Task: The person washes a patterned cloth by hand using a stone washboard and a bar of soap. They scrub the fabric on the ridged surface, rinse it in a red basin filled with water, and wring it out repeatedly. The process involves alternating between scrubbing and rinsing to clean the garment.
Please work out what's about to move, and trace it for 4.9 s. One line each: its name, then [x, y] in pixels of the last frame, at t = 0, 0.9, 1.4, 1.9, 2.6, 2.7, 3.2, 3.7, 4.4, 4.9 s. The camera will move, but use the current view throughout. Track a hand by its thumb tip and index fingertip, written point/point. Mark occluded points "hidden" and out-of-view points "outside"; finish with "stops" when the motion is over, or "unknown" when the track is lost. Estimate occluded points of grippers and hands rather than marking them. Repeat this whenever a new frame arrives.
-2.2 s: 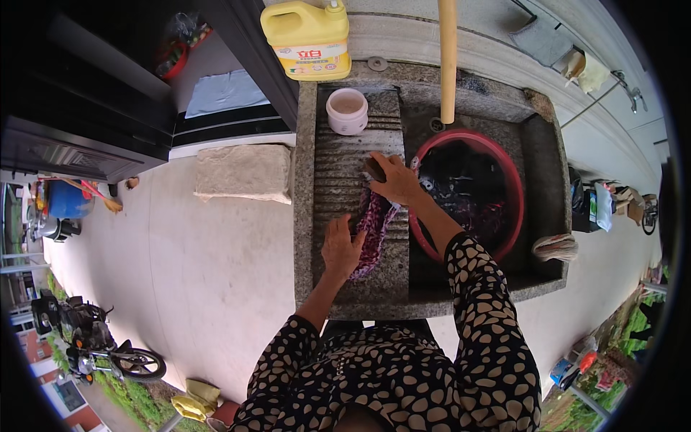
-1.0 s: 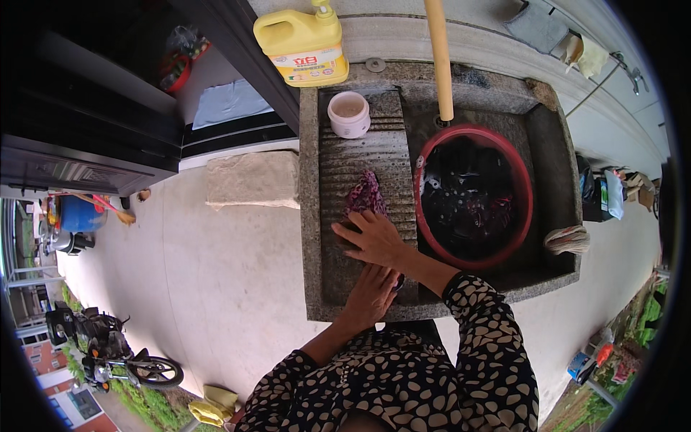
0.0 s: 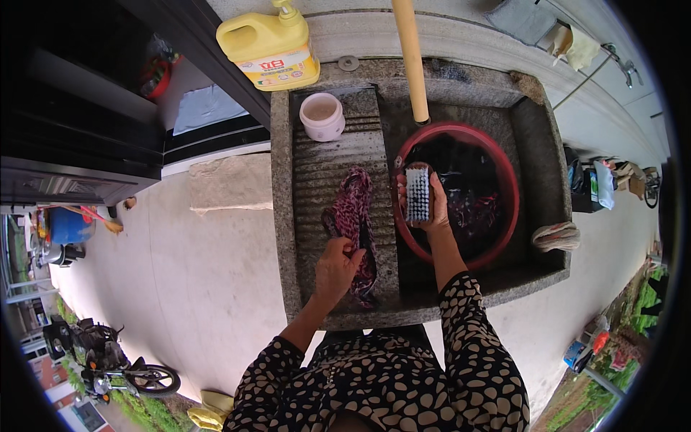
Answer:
pink leopard-print cloth: [354, 221] [355, 256] [355, 241] [359, 237] [351, 236] [344, 234] [349, 207] [354, 216] [362, 237] [360, 234]
wooden scrub brush: [418, 194] [347, 219] [353, 198] [351, 175] [414, 173] [420, 184] [344, 229] [351, 252] [357, 165] [353, 158]
left hand: [364, 251]/[350, 247] [337, 261]/[340, 263] [364, 279]/[360, 274] [368, 282]/[366, 279] [339, 267]/[337, 267] [332, 265]/[330, 265] [368, 274]/[367, 256] [361, 292]/[361, 276] [361, 290]/[360, 285] [355, 289]/[352, 284]
right hand: [434, 172]/[411, 168] [342, 227]/[333, 201] [347, 211]/[341, 188] [344, 192]/[339, 167] [397, 178]/[414, 159] [406, 186]/[423, 168] [346, 241]/[338, 217] [342, 244]/[327, 222] [346, 184]/[344, 160] [343, 178]/[337, 155]

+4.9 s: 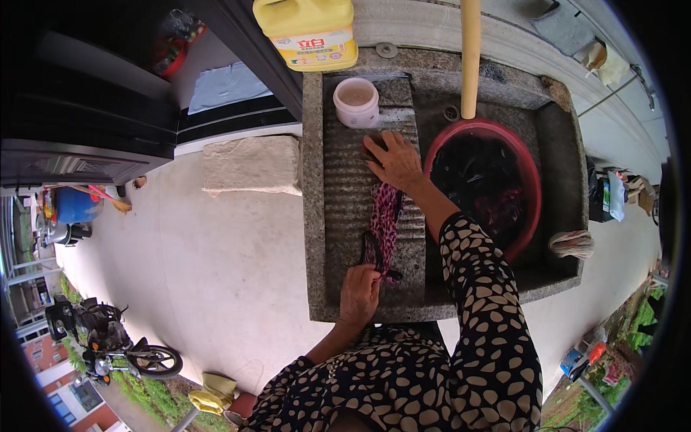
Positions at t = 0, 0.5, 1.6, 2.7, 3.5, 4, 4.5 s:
pink leopard-print cloth: [385, 225] [374, 237] [376, 232] [366, 247] [387, 207] [450, 205] [396, 212]
wooden scrub brush: [380, 147] [391, 136] stops
left hand: [377, 281]/[375, 276] [374, 262]/[362, 248] [386, 254]/[362, 219] [385, 258]/[367, 221] [383, 236]/[377, 211] [449, 216]/[442, 196] [358, 202]/[387, 194]
right hand: [369, 166]/[365, 142] [370, 198]/[376, 194] [364, 184]/[371, 188] [363, 235]/[367, 234] [400, 170]/[403, 187] [446, 211]/[447, 205] [372, 264]/[383, 255]

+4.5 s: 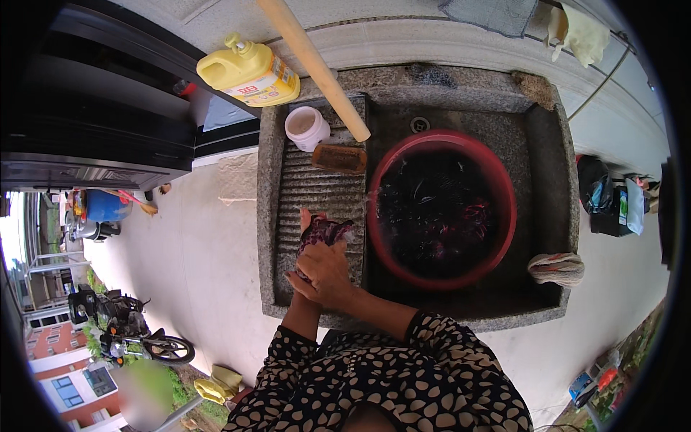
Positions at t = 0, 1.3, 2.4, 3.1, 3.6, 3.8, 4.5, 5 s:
pink leopard-print cloth: [325, 232] [328, 228] [318, 245] [317, 228] [310, 226] [312, 246] [331, 217] [329, 208]
left hand: [298, 222]/[322, 214] [310, 220]/[329, 212] [322, 255]/[314, 233] [320, 249]/[310, 228] [310, 246]/[298, 227] [302, 247]/[290, 228] [300, 254]/[287, 229] [301, 254]/[290, 230]
right hand: [291, 276]/[301, 269] [297, 270]/[303, 267] [306, 251]/[311, 252] [310, 195]/[316, 199] [306, 196]/[310, 196] [313, 253]/[316, 253] [300, 214]/[300, 207] [315, 201]/[320, 201]

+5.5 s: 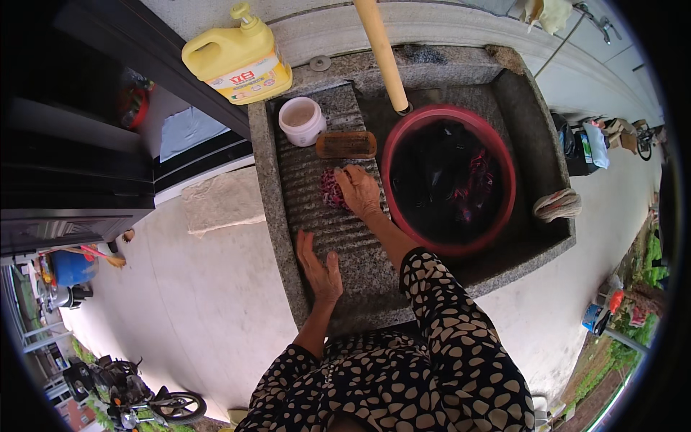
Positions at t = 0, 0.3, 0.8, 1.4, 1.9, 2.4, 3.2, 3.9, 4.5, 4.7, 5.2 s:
pink leopard-print cloth: [335, 188] [402, 156] [392, 168] [349, 221] [340, 238] [330, 235] [341, 233] [332, 209] [327, 231] [351, 242] [426, 164]
left hand: [334, 251]/[310, 233] [335, 252]/[312, 238] [335, 230]/[331, 226] [331, 228]/[328, 224] [349, 267]/[335, 241] [330, 247]/[316, 227] [307, 218]/[324, 210] [292, 199]/[310, 194] [289, 222]/[301, 202] [304, 222]/[325, 208] [411, 167]/[399, 158]
right hand: [340, 176]/[347, 178] [395, 165]/[405, 159] [387, 187]/[391, 191] [355, 181]/[360, 177] [314, 249]/[325, 252] [341, 227]/[338, 217] [300, 211]/[304, 212] [340, 181]/[335, 182] [285, 253]/[298, 251] [292, 230]/[310, 233] [444, 163]/[451, 151]

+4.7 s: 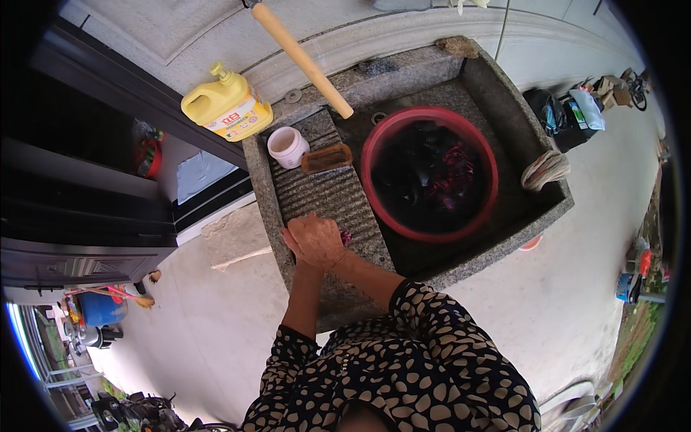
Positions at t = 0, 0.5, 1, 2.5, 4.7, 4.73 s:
pink leopard-print cloth: [341, 238] [407, 163] [413, 186] [390, 196] [419, 181] [417, 185]
left hand: [300, 226]/[317, 213] [390, 168]/[380, 163] [394, 187]/[391, 180] [375, 180]/[396, 183] [359, 201]/[360, 201] [360, 204]/[362, 205]
right hand: [288, 230]/[303, 232] [425, 160]/[431, 148] [434, 174]/[429, 168] [391, 199]/[395, 198] [468, 199]/[462, 198] [465, 202]/[461, 200]

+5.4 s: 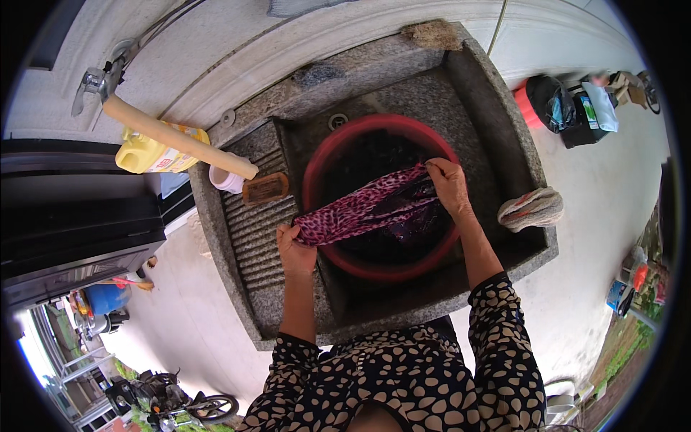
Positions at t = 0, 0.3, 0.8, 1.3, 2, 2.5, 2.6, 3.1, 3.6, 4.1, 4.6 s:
pink leopard-print cloth: [365, 208] [365, 198] [369, 196] [383, 193] [347, 208] [351, 212] [348, 208] [340, 219] [331, 216] [349, 217] [367, 194]
left hand: [298, 227]/[288, 230] [320, 198]/[304, 190] [360, 204]/[351, 198] [353, 204]/[343, 201] [320, 212]/[318, 221] [304, 222]/[313, 220] [302, 220]/[315, 213] [294, 231]/[305, 215] [285, 226]/[283, 199] [298, 214]/[295, 183] [351, 228]/[346, 206]
right hand: [429, 164]/[426, 166] [409, 186]/[402, 163] [422, 184]/[420, 170] [420, 190]/[416, 173] [360, 222]/[355, 208] [403, 188]/[397, 181] [397, 192]/[391, 187] [386, 225]/[367, 209] [393, 241]/[387, 238] [420, 239]/[417, 237] [393, 199]/[391, 196]

